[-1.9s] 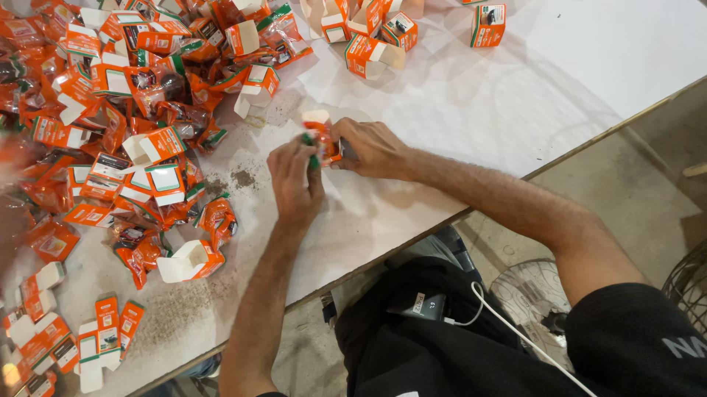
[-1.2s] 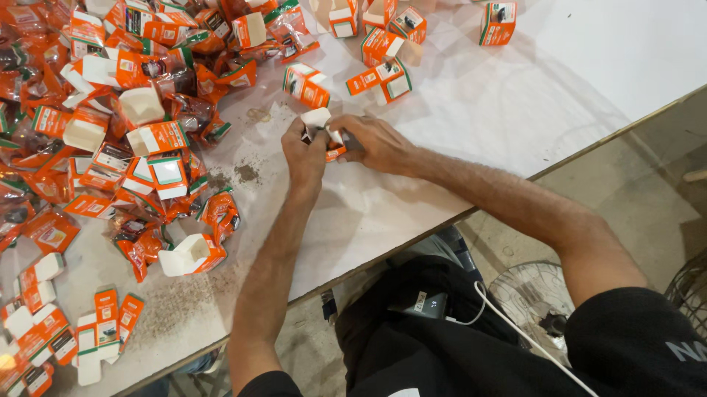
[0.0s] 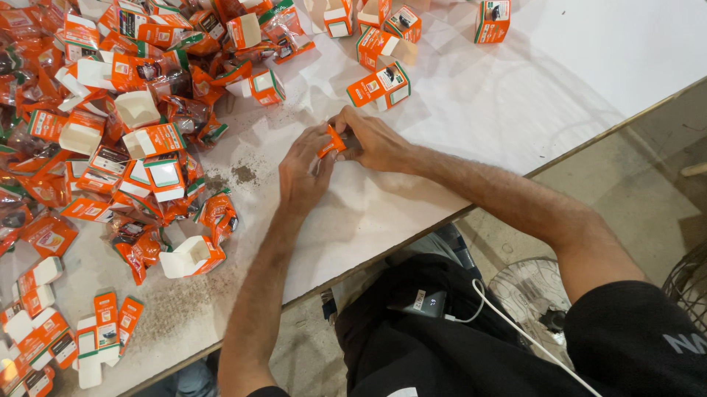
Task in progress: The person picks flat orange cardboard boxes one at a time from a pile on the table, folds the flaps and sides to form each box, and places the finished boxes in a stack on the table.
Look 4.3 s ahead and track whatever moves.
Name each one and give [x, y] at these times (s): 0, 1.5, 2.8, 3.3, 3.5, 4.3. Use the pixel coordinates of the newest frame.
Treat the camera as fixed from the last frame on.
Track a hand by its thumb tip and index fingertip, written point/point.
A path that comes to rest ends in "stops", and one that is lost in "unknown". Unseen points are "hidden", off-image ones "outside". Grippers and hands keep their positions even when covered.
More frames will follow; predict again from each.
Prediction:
orange cardboard box: [335, 139] [464, 3] stops
orange cardboard box: [379, 86] [317, 132] [342, 144] [344, 149] [341, 144] [343, 138]
orange plastic packet with dark part: hidden hidden [293, 142] [325, 138] [316, 136] [338, 137]
left hand: [330, 151]/[326, 136] [278, 156]/[274, 136] [310, 152]/[292, 141] [351, 155]/[323, 141] [342, 154]/[315, 139] [340, 151]/[332, 132]
right hand: [336, 159]/[344, 128] [343, 145]/[331, 110] [352, 159]/[344, 147] [351, 158]/[347, 124] [354, 157]/[349, 131] [344, 167]/[337, 121]

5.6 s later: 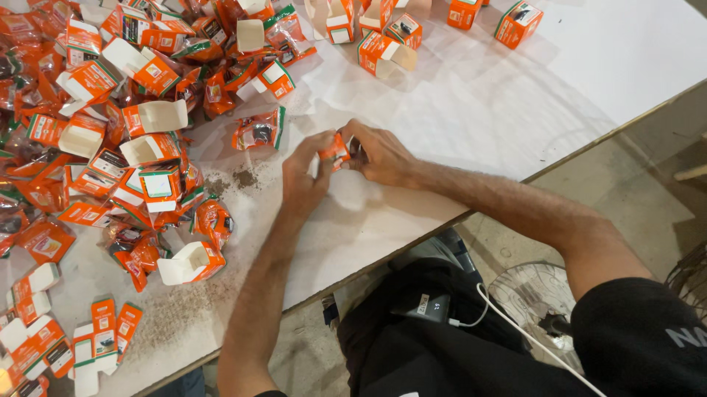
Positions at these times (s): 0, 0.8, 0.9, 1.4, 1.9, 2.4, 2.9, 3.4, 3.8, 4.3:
orange cardboard box: [339, 150] [400, 70] [451, 45] [478, 31] stops
orange cardboard box: [383, 55] [383, 55] [383, 55] [350, 111] [333, 145] [338, 148] [325, 145] [326, 147] [333, 146] [336, 146]
orange plastic packet with dark part: [258, 130] [258, 130] [258, 130] [258, 130] [290, 136] [325, 144] [320, 141] hidden hidden hidden
left hand: [328, 152]/[329, 138] [324, 135]/[321, 123] [346, 105]/[341, 88] [315, 124]/[316, 106] [300, 146]/[286, 136] [329, 149]/[326, 140] [320, 137]/[321, 130] [320, 143]/[321, 139] [330, 155]/[328, 140] [326, 151]/[323, 147]
right hand: [344, 167]/[344, 139] [397, 104]/[400, 75] [400, 100]/[399, 68] [360, 141]/[357, 92] [348, 158]/[336, 124] [344, 160]/[331, 126] [348, 162]/[330, 131] [348, 161]/[327, 138] [344, 158]/[338, 126] [348, 159]/[330, 134]

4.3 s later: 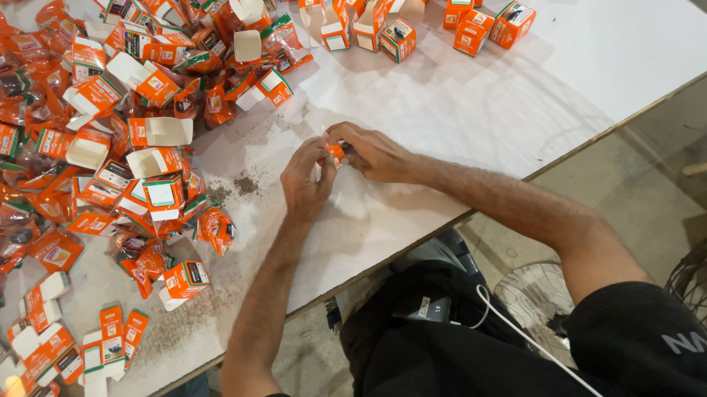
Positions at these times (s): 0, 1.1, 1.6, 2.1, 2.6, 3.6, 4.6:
orange cardboard box: [335, 151] [415, 40] stops
orange cardboard box: [272, 88] [350, 117] [345, 113] [339, 144] [334, 138] [331, 143] [344, 149]
orange plastic packet with dark part: [283, 42] [283, 42] [308, 80] [327, 137] [332, 137] [328, 144] hidden
left hand: [326, 156]/[323, 152] [335, 122]/[339, 96] [309, 97]/[311, 78] [335, 149]/[326, 132] [330, 140]/[327, 126] [322, 143]/[331, 134] [339, 162]/[335, 160]
right hand: [348, 163]/[329, 139] [354, 138]/[346, 84] [349, 137]/[356, 85] [343, 162]/[336, 133] [343, 168]/[334, 127] [348, 162]/[336, 137] [344, 166]/[340, 145]

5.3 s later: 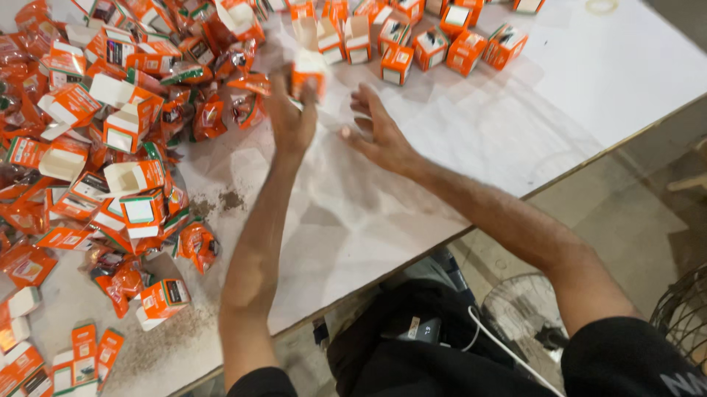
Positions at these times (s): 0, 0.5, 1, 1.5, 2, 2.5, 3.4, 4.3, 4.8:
orange cardboard box: [308, 77] [329, 141] [324, 152] [324, 151] [323, 151] [323, 156] [329, 158] [383, 91] [383, 91]
orange cardboard box: [328, 41] [328, 41] [328, 41] [328, 41] [328, 41] [328, 41] [328, 41] [348, 91] [336, 131]
orange plastic packet with dark part: [246, 108] [252, 115] [286, 144] [313, 148] [316, 148] hidden hidden hidden hidden
orange plastic packet with dark part: [250, 84] [250, 84] [250, 84] [250, 84] [250, 84] [250, 84] [250, 84] [250, 84] [269, 116]
left hand: [310, 86]/[299, 74] [266, 133]/[257, 116] [289, 139]/[287, 128] [325, 168]/[322, 147] [327, 140]/[327, 134] [321, 143]/[325, 136] [333, 175]/[328, 165] [354, 116]/[352, 97] [292, 139]/[284, 103]
right hand: [344, 132]/[361, 87] [334, 161]/[332, 123] [332, 179]/[329, 141] [328, 181]/[327, 141] [332, 177]/[330, 127] [334, 175]/[331, 151] [330, 178]/[333, 139] [357, 126]/[357, 72] [344, 153]/[334, 114]

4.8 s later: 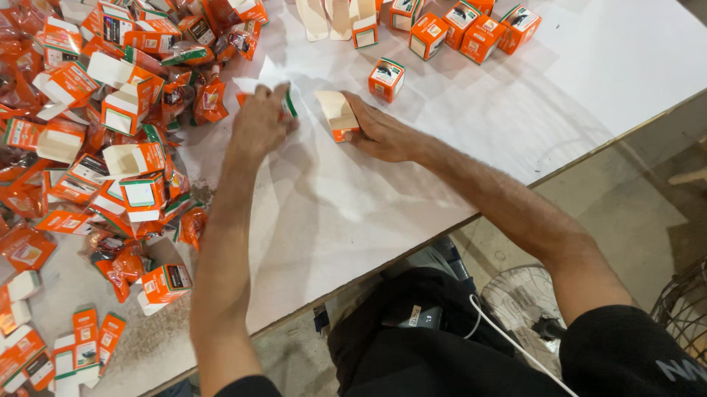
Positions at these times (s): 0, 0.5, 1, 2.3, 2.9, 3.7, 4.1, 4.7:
orange cardboard box: [386, 79] [386, 79] [386, 79] [386, 79] [386, 79] [386, 79] [399, 31] [398, 34]
orange cardboard box: [339, 117] [329, 152] [340, 151] [322, 151] [323, 151] [331, 142] [416, 48] [428, 46]
orange cardboard box: [365, 26] [365, 26] [365, 26] [365, 26] [365, 26] [365, 26] [365, 26] [327, 107]
orange plastic packet with dark part: [271, 101] [307, 136] [322, 149] [319, 149] hidden hidden hidden hidden
left hand: [293, 126]/[285, 89] [310, 141]/[293, 125] [332, 160]/[326, 152] [315, 134]/[304, 139] [322, 157]/[319, 150] [326, 164]/[326, 153] [346, 93]/[341, 57] [245, 93]/[224, 68]
right hand: [346, 141]/[337, 101] [333, 175]/[310, 139] [334, 166]/[332, 131] [330, 168]/[325, 142] [332, 167]/[333, 131] [346, 157]/[328, 123] [415, 71]/[403, 38] [346, 124]/[342, 84]

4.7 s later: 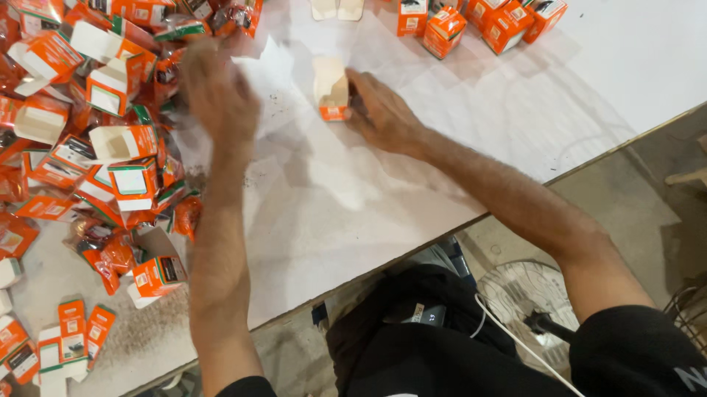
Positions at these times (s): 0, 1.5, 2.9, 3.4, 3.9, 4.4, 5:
orange cardboard box: [333, 93] [330, 139] [326, 137] [330, 138] [334, 132] [406, 32] [406, 32]
orange cardboard box: [324, 8] [324, 8] [324, 8] [324, 8] [324, 8] [324, 8] [350, 73]
orange plastic packet with dark part: hidden [240, 14] [240, 14] [240, 14] [240, 14] [240, 14] [272, 57]
left hand: [243, 74]/[220, 46] [329, 146]/[330, 131] [312, 120]/[315, 125] [332, 152]/[330, 125] [329, 147]/[330, 139] [316, 26]/[295, 4] [267, 43]/[264, 5]
right hand: [350, 111]/[347, 68] [344, 142]/[328, 107] [339, 153]/[323, 131] [341, 150]/[332, 96] [339, 152]/[329, 102] [360, 109]/[361, 50] [352, 114]/[363, 61]

